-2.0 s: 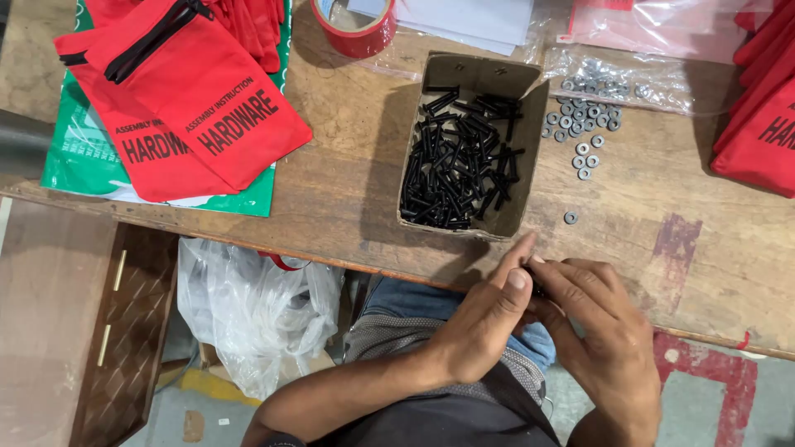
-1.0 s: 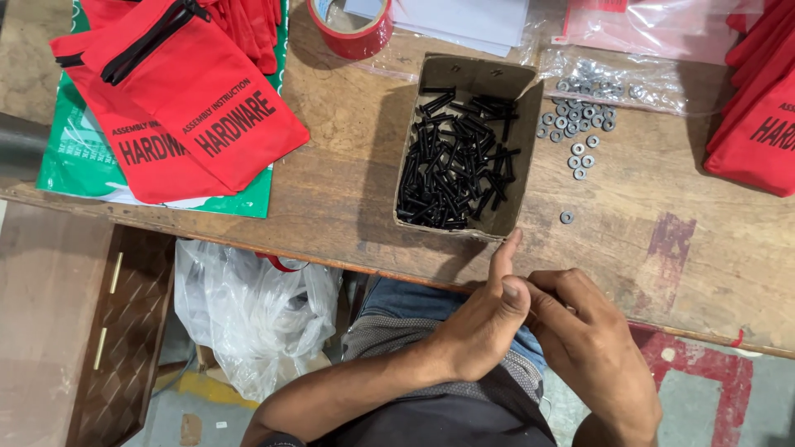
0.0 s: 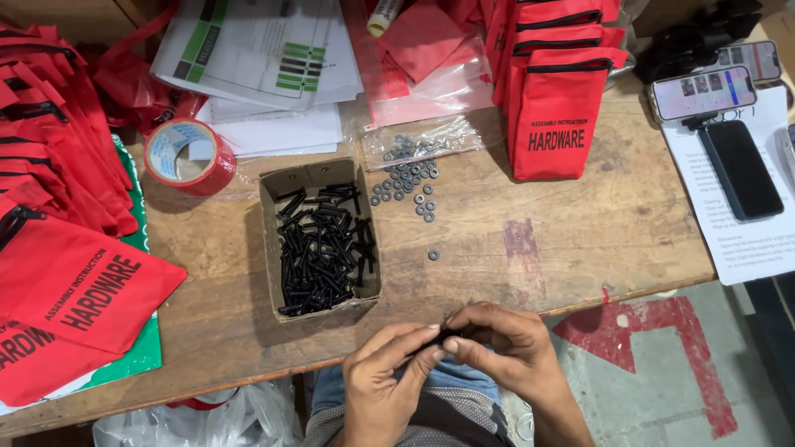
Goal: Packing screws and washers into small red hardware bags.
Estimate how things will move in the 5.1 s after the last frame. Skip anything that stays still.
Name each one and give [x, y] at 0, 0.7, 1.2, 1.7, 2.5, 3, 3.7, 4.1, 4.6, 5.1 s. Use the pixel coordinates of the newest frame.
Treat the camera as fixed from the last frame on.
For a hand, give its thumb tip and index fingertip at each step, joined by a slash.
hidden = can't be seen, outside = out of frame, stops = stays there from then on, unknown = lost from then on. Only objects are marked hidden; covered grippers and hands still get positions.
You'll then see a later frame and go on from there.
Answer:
red zippered hardware bag: [77, 281] [77, 281] [77, 281] [65, 299] outside [499, 288] [447, 255] [453, 258] [466, 254] [500, 241]
bunch of black screws: [442, 338] [441, 336] [486, 280] [483, 291] [465, 310] [568, 300] [546, 295] [499, 290] hidden hidden
left hand: [440, 349]/[437, 328] [430, 351]/[430, 332] [76, 306]/[29, 287] [16, 285]/outside outside [458, 284]/[480, 281] [473, 288]/[504, 270] [477, 273]/[477, 240] [465, 250]/[444, 215] [486, 229]/[457, 213]
right hand: [456, 347]/[453, 325] [457, 348]/[450, 320] [492, 283]/[493, 270] [493, 299]/[489, 283] [481, 318]/[478, 298] [576, 318]/[580, 301] [558, 309]/[567, 291] [504, 298]/[504, 277] [475, 277]/[480, 244] [453, 326]/[482, 257]

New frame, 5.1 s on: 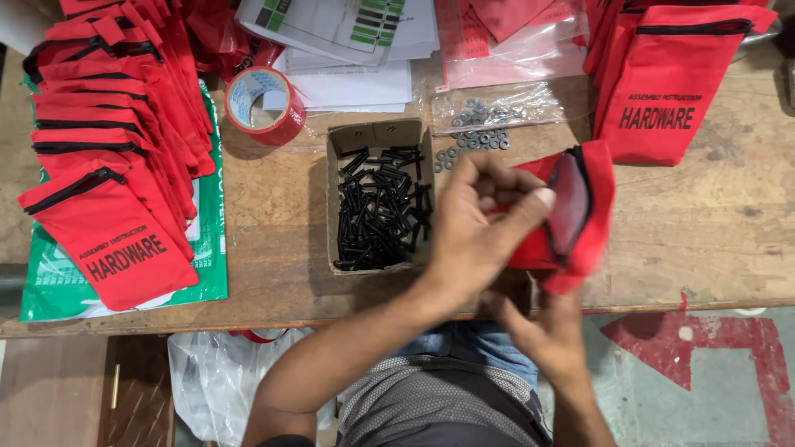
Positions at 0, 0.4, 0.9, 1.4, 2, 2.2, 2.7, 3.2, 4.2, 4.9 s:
red zippered hardware bag: [555, 211] [685, 135] [665, 107] [674, 62] [636, 101] stops
left hand: [541, 197]/[511, 177] [561, 219]/[545, 197] [502, 274]/[490, 251] [505, 292]/[494, 267] [446, 327]/[445, 310] [432, 334]/[433, 320] [408, 339]/[410, 325] [417, 338]/[419, 325] [461, 335]/[460, 327] [397, 329]/[399, 293]
right hand: [490, 297]/[533, 230] [665, 172]/[691, 133] [579, 167]/[671, 118] [586, 124]/[659, 71] [559, 151]/[579, 106] [428, 207]/[411, 176] [403, 190]/[410, 188] [374, 224]/[393, 183] [392, 208]/[390, 208] [387, 185]/[370, 165]

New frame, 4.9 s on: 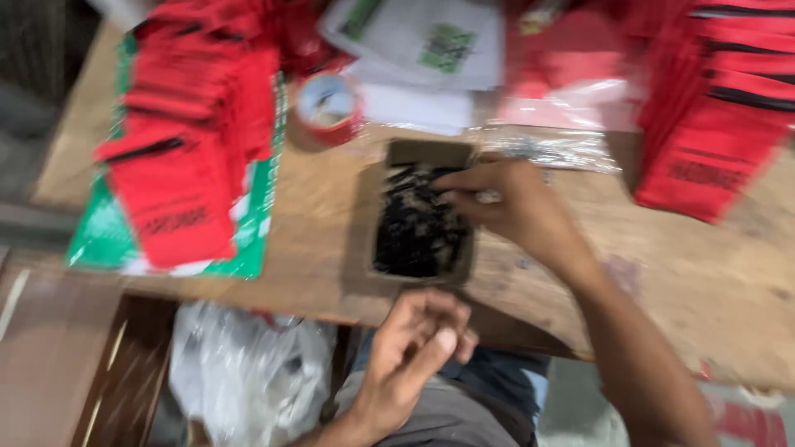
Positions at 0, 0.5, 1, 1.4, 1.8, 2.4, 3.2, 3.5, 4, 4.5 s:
bunch of black screws: [441, 190] [422, 250] [421, 262] [409, 259] [381, 273] [376, 278] [405, 275] [410, 274] stops
left hand: [447, 338]/[451, 304] [373, 241]/[413, 214] [400, 247]/[423, 221] [370, 242]/[412, 216] [331, 260]/[383, 226] [324, 266]/[380, 232] [350, 265]/[408, 232] [356, 263]/[415, 232] [361, 263]/[423, 233] [360, 264]/[422, 235]
right hand: [454, 202]/[440, 181] [441, 246]/[426, 226] [456, 261]/[440, 236] [471, 231]/[465, 212] [453, 231]/[435, 207] [458, 231]/[449, 213] [447, 289]/[438, 261] [450, 289]/[445, 260] [446, 321]/[434, 273] [441, 337]/[424, 291]

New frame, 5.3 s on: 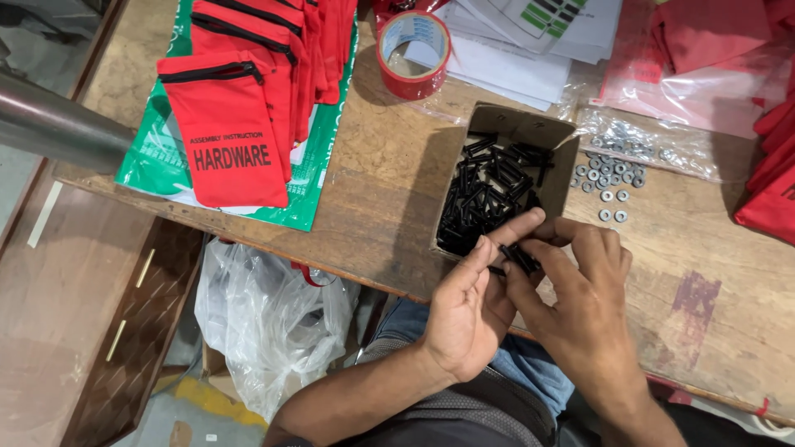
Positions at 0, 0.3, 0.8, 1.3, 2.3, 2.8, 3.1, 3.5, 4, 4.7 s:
red zippered hardware bag: [225, 133] [225, 133] [225, 133] [225, 133] [225, 133] [230, 157] [206, 120] [686, 164] [763, 281] outside
bunch of black screws: [515, 260] [515, 257] [514, 259] [538, 252] [586, 247] [571, 261] [586, 270] [662, 309] outside hidden
left hand: [481, 237]/[534, 218] [488, 235]/[531, 212] [496, 241]/[527, 230] [522, 244]/[552, 231] [230, 122]/[225, 91] [220, 102]/[218, 93] [145, 120]/[161, 103] [546, 131]/[627, 99] [738, 282]/[763, 291] [734, 284]/[743, 265]
right hand: [511, 273]/[525, 240] [521, 280]/[526, 248] [525, 301]/[515, 254] [547, 265]/[550, 241] [604, 261]/[615, 237] [587, 280]/[594, 261] [607, 289]/[614, 270] [676, 331]/[689, 315] outside [746, 303]/[767, 254]

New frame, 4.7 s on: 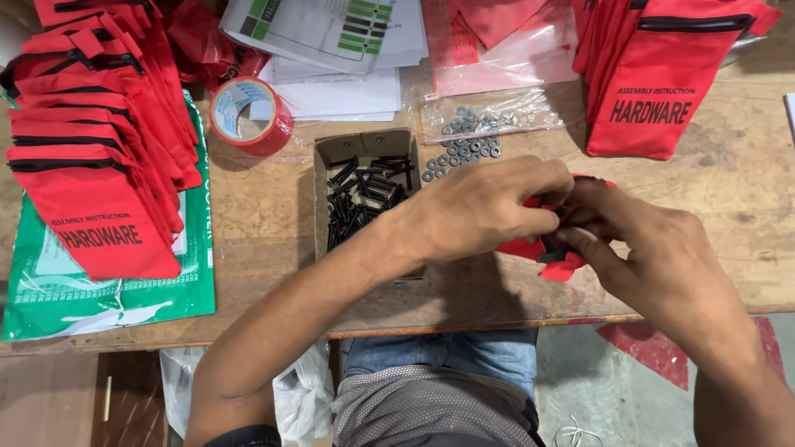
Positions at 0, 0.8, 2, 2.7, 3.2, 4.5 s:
red zippered hardware bag: [553, 226] [671, 146] [392, 198] stops
bunch of black screws: hidden hidden hidden [370, 178] [346, 248] [319, 259]
left hand: [549, 226]/[548, 207] [592, 226]/[647, 203] [327, 326]/[323, 312] [318, 313]/[311, 279] [321, 225]/[345, 195] [261, 244]/[310, 191]
right hand: [576, 235]/[572, 188] [661, 185]/[665, 176] [389, 245]/[333, 181] [383, 191]/[371, 168] [377, 235]/[349, 211] [377, 190]/[363, 171]

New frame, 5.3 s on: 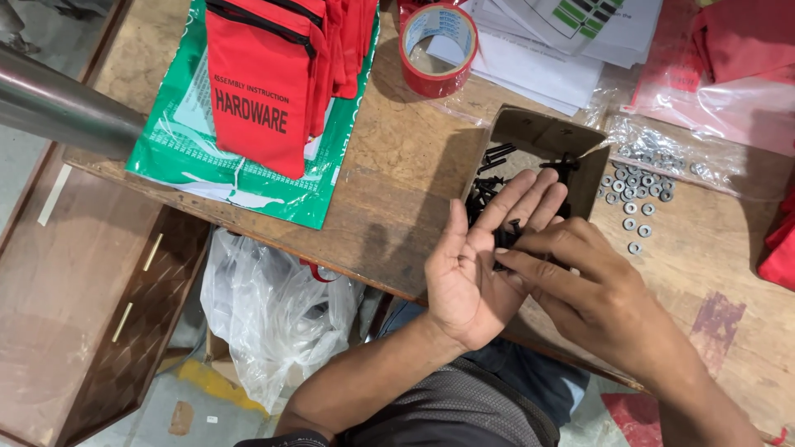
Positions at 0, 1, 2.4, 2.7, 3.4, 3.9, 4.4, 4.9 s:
bunch of black screws: [507, 238] [518, 237] [519, 239] [517, 237] [518, 238] [519, 226] [508, 226] [515, 233]
left hand: [450, 196]/[535, 171] [452, 201]/[530, 170] [453, 207]/[532, 175] [461, 207]/[530, 176] [498, 219]/[511, 212] [486, 219]/[514, 216] [472, 232]/[511, 205] [483, 250]/[518, 203]
right hand: [530, 294]/[508, 260] [559, 246]/[566, 216] [510, 304]/[512, 255] [503, 296]/[532, 222] [524, 257]/[529, 232] [533, 247]/[541, 221] [518, 244]/[526, 222] [523, 250]/[531, 223]

